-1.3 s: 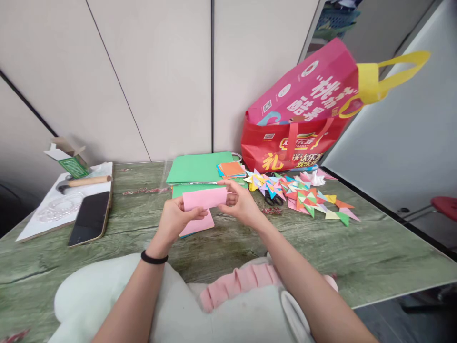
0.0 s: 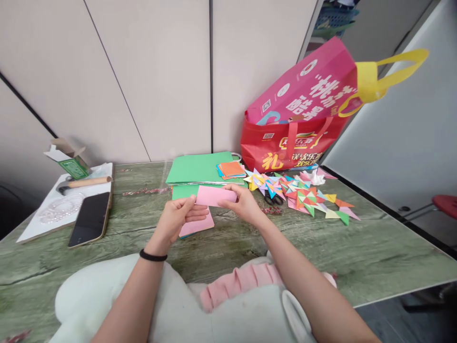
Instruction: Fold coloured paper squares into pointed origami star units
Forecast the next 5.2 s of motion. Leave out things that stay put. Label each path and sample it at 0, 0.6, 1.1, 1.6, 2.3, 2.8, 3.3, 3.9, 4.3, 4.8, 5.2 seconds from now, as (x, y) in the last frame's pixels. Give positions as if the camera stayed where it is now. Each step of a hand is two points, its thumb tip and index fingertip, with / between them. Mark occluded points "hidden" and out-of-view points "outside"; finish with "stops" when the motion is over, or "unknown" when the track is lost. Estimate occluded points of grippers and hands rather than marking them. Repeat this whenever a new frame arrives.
pink paper square: (216, 196) (215, 199) (215, 199) (212, 200) (205, 196) (206, 190) (210, 193) stops
left hand: (199, 197)/(202, 204) (204, 202)/(206, 205) (208, 211)/(209, 201) (207, 207)/(210, 201) (200, 196)/(200, 200) (200, 197)/(203, 189) (209, 205)/(207, 193) (205, 202)/(205, 195) (207, 203)/(204, 198) stops
right hand: (220, 203)/(220, 194) (220, 203)/(217, 193) (217, 202)/(213, 187) (213, 205)/(206, 198) (205, 220)/(206, 214) (207, 208)/(209, 209) (208, 206)/(215, 199) stops

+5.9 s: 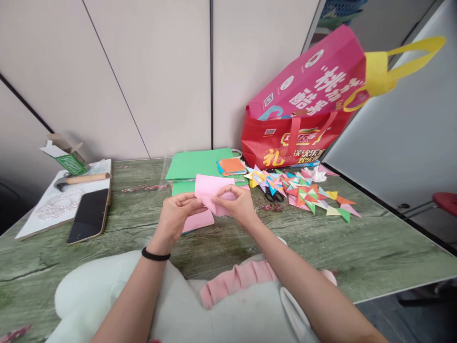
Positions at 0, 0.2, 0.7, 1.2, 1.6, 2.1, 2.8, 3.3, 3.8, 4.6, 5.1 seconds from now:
pink paper square: (214, 191) (214, 191) (213, 193) (208, 198) (208, 197) (206, 186) (209, 186) (206, 186) (192, 183) (211, 198) (212, 196)
left hand: (204, 201)/(203, 197) (202, 201)/(200, 196) (202, 199)/(199, 196) (207, 209)/(208, 201) (208, 209)/(210, 204) (205, 198)/(202, 202) (209, 198)/(207, 194) (206, 197)/(204, 194) (195, 193)/(191, 192) unknown
right hand: (213, 199)/(218, 197) (213, 199)/(218, 197) (213, 200)/(218, 197) (210, 207)/(215, 202) (210, 207)/(216, 202) (208, 202)/(230, 173) (211, 201)/(233, 175) (211, 201)/(224, 181) (220, 195)/(229, 177) (218, 194)/(223, 185) (219, 193)/(224, 184)

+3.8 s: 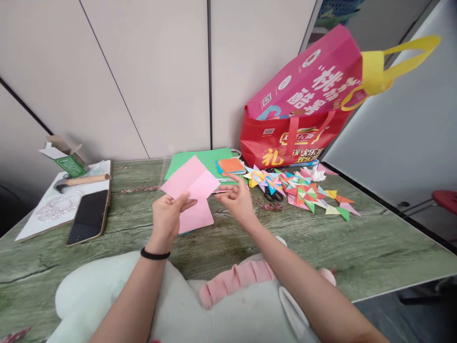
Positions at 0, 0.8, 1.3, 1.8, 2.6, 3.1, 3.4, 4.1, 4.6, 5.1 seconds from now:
pink paper square: (191, 183) (210, 198) (212, 196) (211, 197) (211, 195) (207, 198) (209, 212) (202, 217) (201, 218) (202, 221)
right hand: (219, 195)/(227, 177) (217, 195)/(222, 185) (218, 193)/(223, 184) (218, 194)/(223, 184) (219, 192)/(224, 182) (212, 201)/(212, 191) (214, 198)/(211, 194) (214, 207)/(202, 203) (208, 205)/(209, 202) (207, 215)/(210, 206)

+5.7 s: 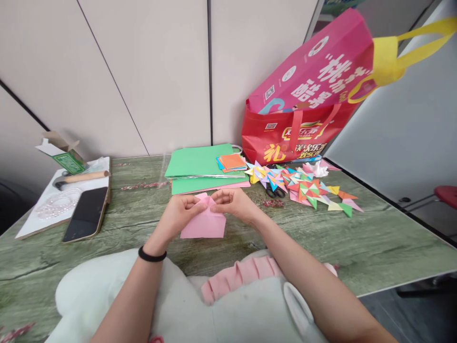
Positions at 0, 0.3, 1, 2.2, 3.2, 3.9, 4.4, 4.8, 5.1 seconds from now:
pink paper square: (205, 218) (205, 219) (205, 218) (208, 220) (211, 219) (212, 220) stops
left hand: (209, 205)/(205, 212) (209, 205)/(205, 213) (210, 208)/(206, 211) (215, 212)/(208, 211) (215, 210)/(209, 209) (218, 212)/(212, 210) (217, 213)/(212, 215) (214, 205)/(209, 210) (212, 202)/(208, 209)
right hand: (211, 211)/(211, 201) (212, 211)/(212, 201) (212, 210)/(210, 201) (211, 203)/(214, 207) (209, 200)/(214, 204) (210, 202)/(215, 206) stops

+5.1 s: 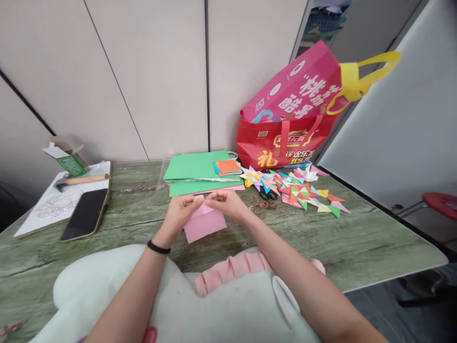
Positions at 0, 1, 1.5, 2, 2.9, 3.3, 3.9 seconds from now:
pink paper square: (204, 220) (194, 211) (199, 205) (203, 195) (201, 183) (200, 183) (204, 183)
left hand: (206, 199)/(203, 208) (187, 189)/(180, 204) (193, 190)/(194, 196) (199, 203)/(199, 192) (195, 205)/(193, 193) (194, 203)/(193, 197) (197, 201)/(197, 187)
right hand: (206, 203)/(207, 203) (215, 202)/(215, 204) (209, 194)/(211, 194) (209, 197)/(204, 197) (205, 202)/(204, 199) (204, 202)/(205, 200) (207, 196)/(210, 197)

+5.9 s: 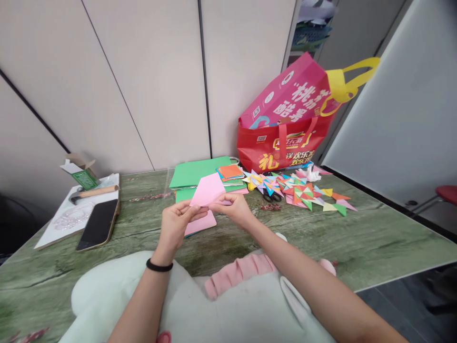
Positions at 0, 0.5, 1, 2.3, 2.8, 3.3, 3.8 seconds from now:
left hand: (202, 206)/(201, 201) (202, 207)/(195, 189) (203, 208)/(202, 200) (206, 208)/(203, 204) stops
right hand: (210, 207)/(213, 208) (209, 207)/(213, 210) (210, 206)/(215, 210) (212, 206)/(216, 192) stops

